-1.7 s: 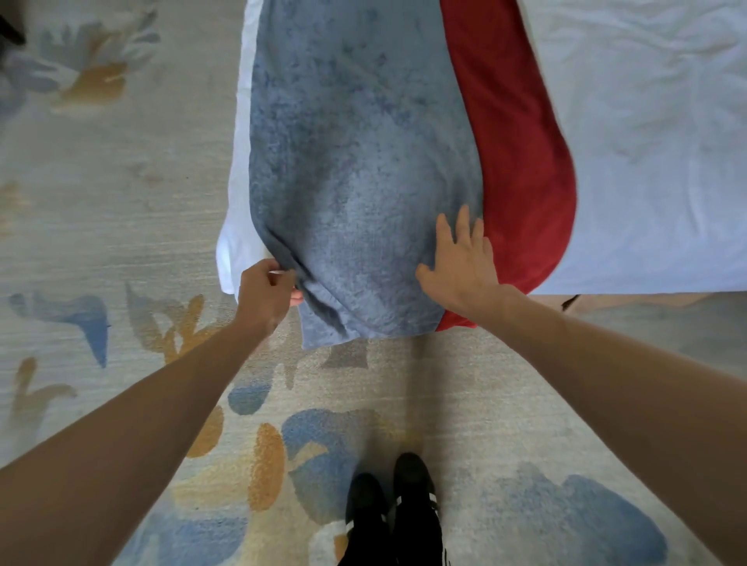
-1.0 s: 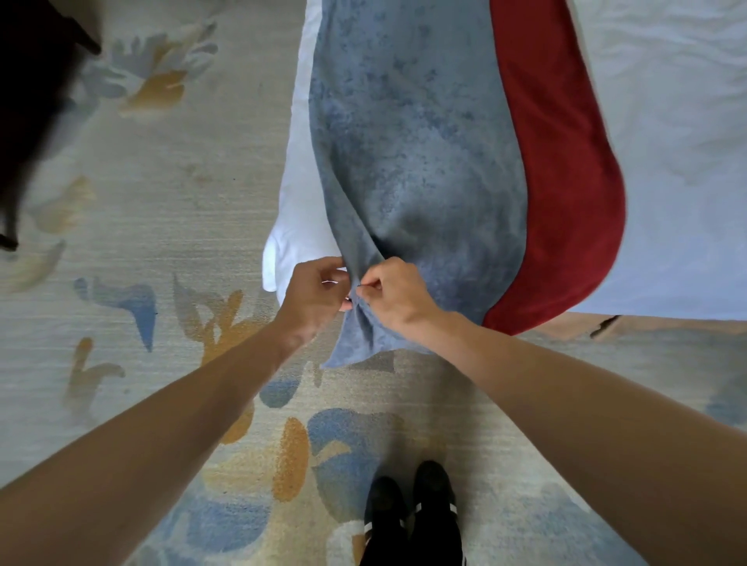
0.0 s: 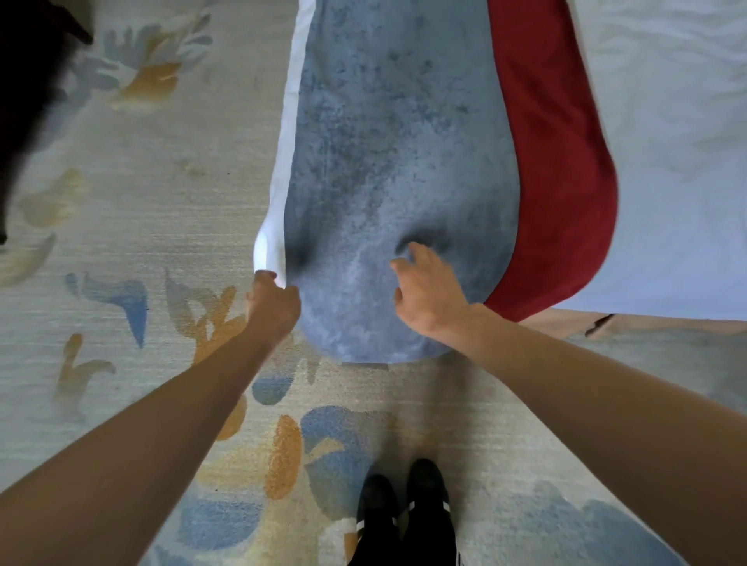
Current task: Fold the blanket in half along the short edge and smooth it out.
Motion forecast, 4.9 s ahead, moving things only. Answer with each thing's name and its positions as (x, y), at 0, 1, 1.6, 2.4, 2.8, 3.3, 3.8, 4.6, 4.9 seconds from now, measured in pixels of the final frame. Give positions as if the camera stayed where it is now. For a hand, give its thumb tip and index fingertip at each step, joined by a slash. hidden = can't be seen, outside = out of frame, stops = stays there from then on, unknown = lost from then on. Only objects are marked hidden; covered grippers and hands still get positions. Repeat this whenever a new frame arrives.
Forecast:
blue-gray blanket with red stripe: (438, 158) (464, 86) (464, 86) (464, 86) (464, 86) (464, 86) (464, 86) (464, 86) (452, 57)
left hand: (293, 289)/(276, 272) (367, 204)/(364, 155) (325, 145)/(336, 102) outside outside outside outside outside outside
right hand: (396, 286)/(395, 260) (432, 222)/(437, 171) (366, 151)/(388, 119) (381, 5)/outside outside outside outside outside (313, 6)/outside

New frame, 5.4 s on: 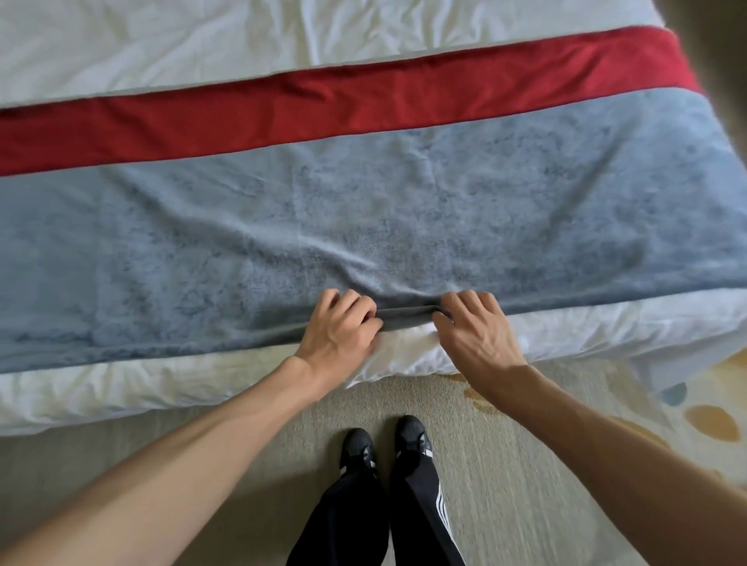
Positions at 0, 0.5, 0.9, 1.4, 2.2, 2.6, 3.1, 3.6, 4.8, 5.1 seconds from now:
blue-gray blanket with red stripe: (356, 204) (351, 207) (346, 201) (346, 199) (326, 214) (335, 196) (347, 188) (339, 183) (178, 232) (178, 232)
left hand: (375, 330)/(369, 328) (385, 337)/(383, 323) (367, 287)/(365, 246) (345, 236)/(339, 240) (315, 168)/(310, 166) (305, 116)/(303, 106) (296, 71)/(297, 80) (317, 73)/(305, 47) (126, 155)/(122, 128) (85, 174)/(86, 147)
right hand: (463, 347)/(453, 329) (442, 331)/(443, 330) (419, 302)/(421, 264) (434, 262)/(425, 248) (397, 171)/(395, 169) (392, 121)/(392, 122) (396, 65)/(395, 68) (383, 55)/(386, 45) (216, 143)/(221, 116) (166, 160)/(174, 128)

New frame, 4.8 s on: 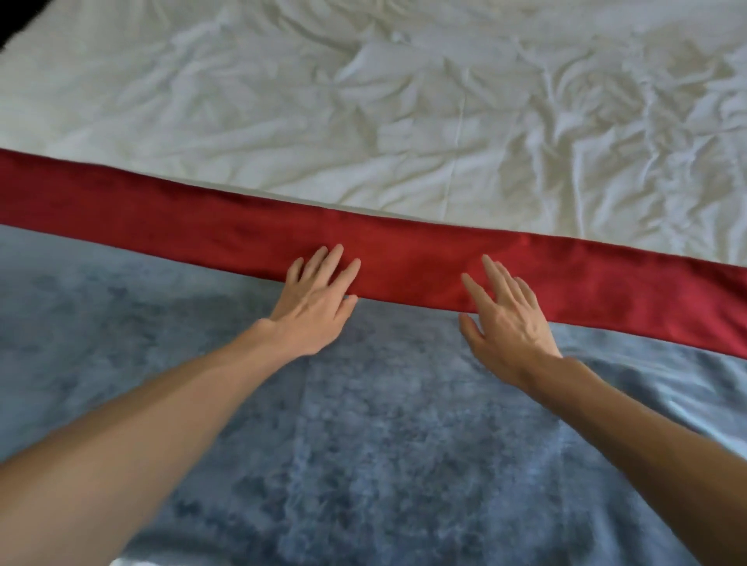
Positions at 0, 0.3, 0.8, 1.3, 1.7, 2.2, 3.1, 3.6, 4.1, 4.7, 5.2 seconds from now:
blue-gray blanket with red stripe: (397, 373) (397, 373) (397, 373) (348, 355) (357, 350) (345, 353) (345, 353) (345, 353) (345, 353) (268, 329) (299, 367)
left hand: (352, 290)/(353, 255) (300, 299)/(307, 263) (292, 241)/(319, 208) (294, 193)/(301, 198) (294, 185)/(307, 181) (313, 231)/(310, 192) (311, 233)/(310, 193) (310, 234)/(311, 195) (265, 223)/(285, 207) (158, 149)/(159, 156) (139, 204)/(152, 170)
right hand: (464, 315)/(470, 278) (400, 316)/(414, 276) (404, 258)/(402, 216) (405, 211)/(410, 217) (417, 209)/(413, 203) (333, 244)/(356, 209) (334, 250)/(360, 217) (334, 249)/(361, 218) (283, 216)/(317, 196) (203, 156)/(218, 170) (147, 201)/(179, 178)

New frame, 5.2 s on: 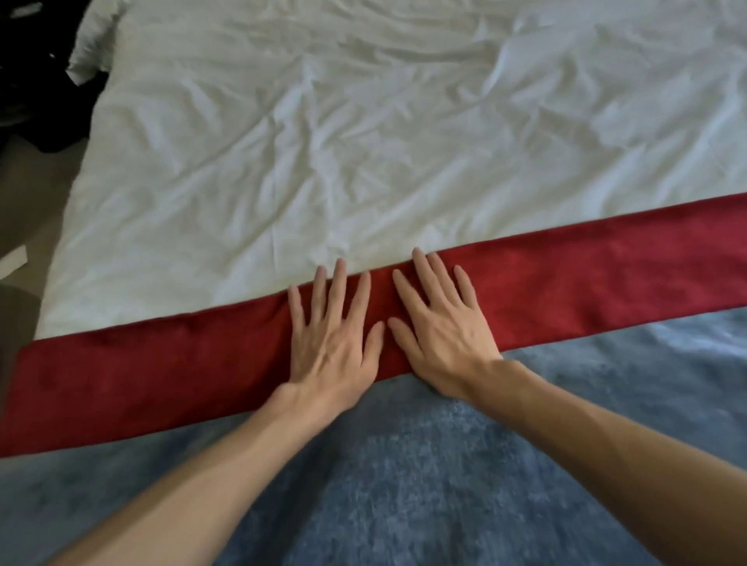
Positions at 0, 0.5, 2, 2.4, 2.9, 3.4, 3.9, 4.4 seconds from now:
blue-gray blanket with red stripe: (432, 414) (432, 414) (432, 414) (432, 414) (432, 414) (233, 464) (217, 453) (217, 453)
left hand: (377, 322)/(361, 274) (375, 321)/(357, 270) (223, 359)/(206, 313) (221, 359)/(205, 311) (182, 359)/(186, 316) (81, 318)/(85, 330) (124, 338)/(99, 295) (121, 338)/(99, 296)
right hand: (396, 315)/(401, 270) (383, 315)/(393, 263) (294, 355)/(315, 303) (295, 353)/(317, 302) (280, 355)/(304, 299) (186, 303)/(198, 300) (133, 344)/(159, 294) (135, 348)/(160, 295)

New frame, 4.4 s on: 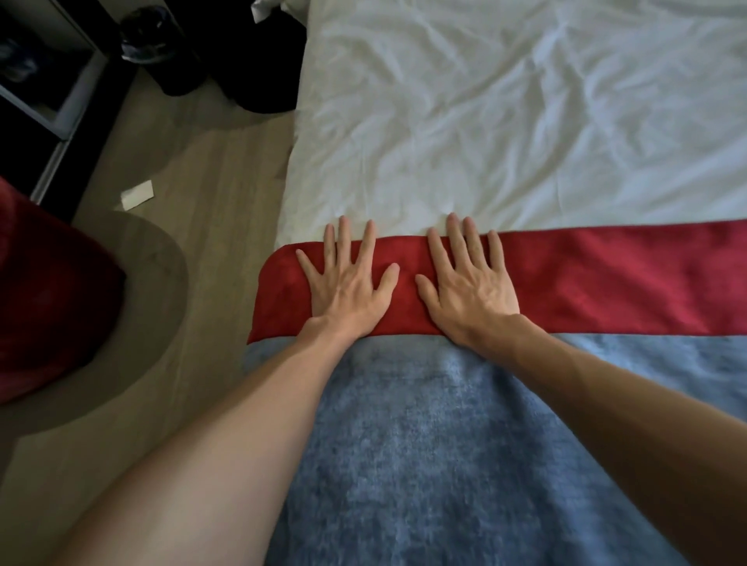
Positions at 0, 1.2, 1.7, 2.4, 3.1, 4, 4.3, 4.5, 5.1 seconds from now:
blue-gray blanket with red stripe: (479, 391) (426, 396) (438, 391) (553, 457) (553, 457) (553, 457) (553, 457) (553, 457) (574, 455)
left hand: (393, 262)/(369, 218) (271, 265)/(271, 263) (280, 252)/(277, 227) (370, 313)/(387, 269) (374, 312)/(392, 270) (375, 323)/(397, 270) (359, 320)/(393, 270) (332, 307)/(367, 263) (293, 265)/(321, 248)
right hand: (418, 273)/(435, 226) (313, 247)/(329, 241) (313, 242)/(322, 227) (383, 308)/(428, 276) (387, 317)/(437, 305) (303, 462)/(353, 484) (269, 481)/(315, 508) (258, 523)/(297, 554) outside

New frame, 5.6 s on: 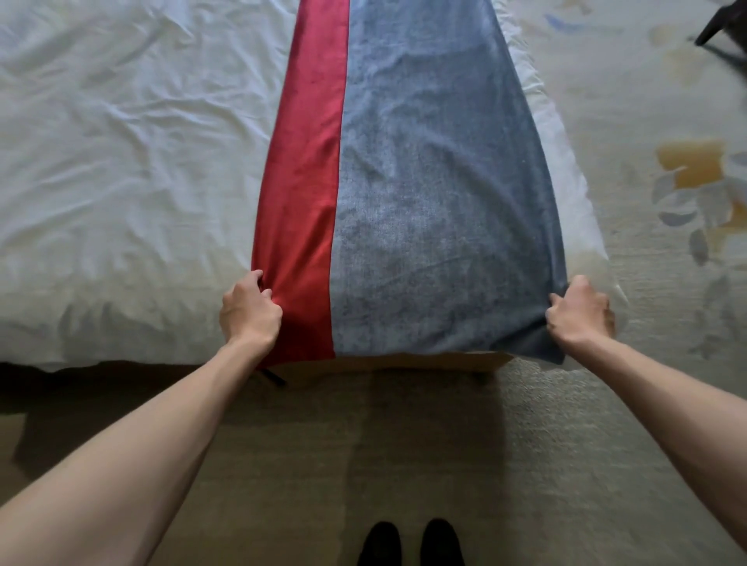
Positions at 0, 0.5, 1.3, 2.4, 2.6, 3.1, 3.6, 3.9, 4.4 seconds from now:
blue-gray blanket with red stripe: (409, 175) (407, 182) (405, 198) (408, 177) stops
left hand: (265, 291)/(256, 269) (263, 306)/(254, 284) (267, 357)/(255, 334) (299, 341)/(277, 300) (327, 317)/(315, 264) (339, 310)/(321, 262) (350, 263)/(326, 222) (374, 248)/(355, 210) (373, 248)/(356, 211)
right hand: (555, 297)/(568, 299) (557, 316)/(571, 316) (561, 369)/(573, 369) (531, 364)/(567, 336) (500, 336)/(515, 278) (480, 325)/(501, 268) (489, 265)/(519, 224) (464, 247)/(481, 209) (460, 246)/(476, 209)

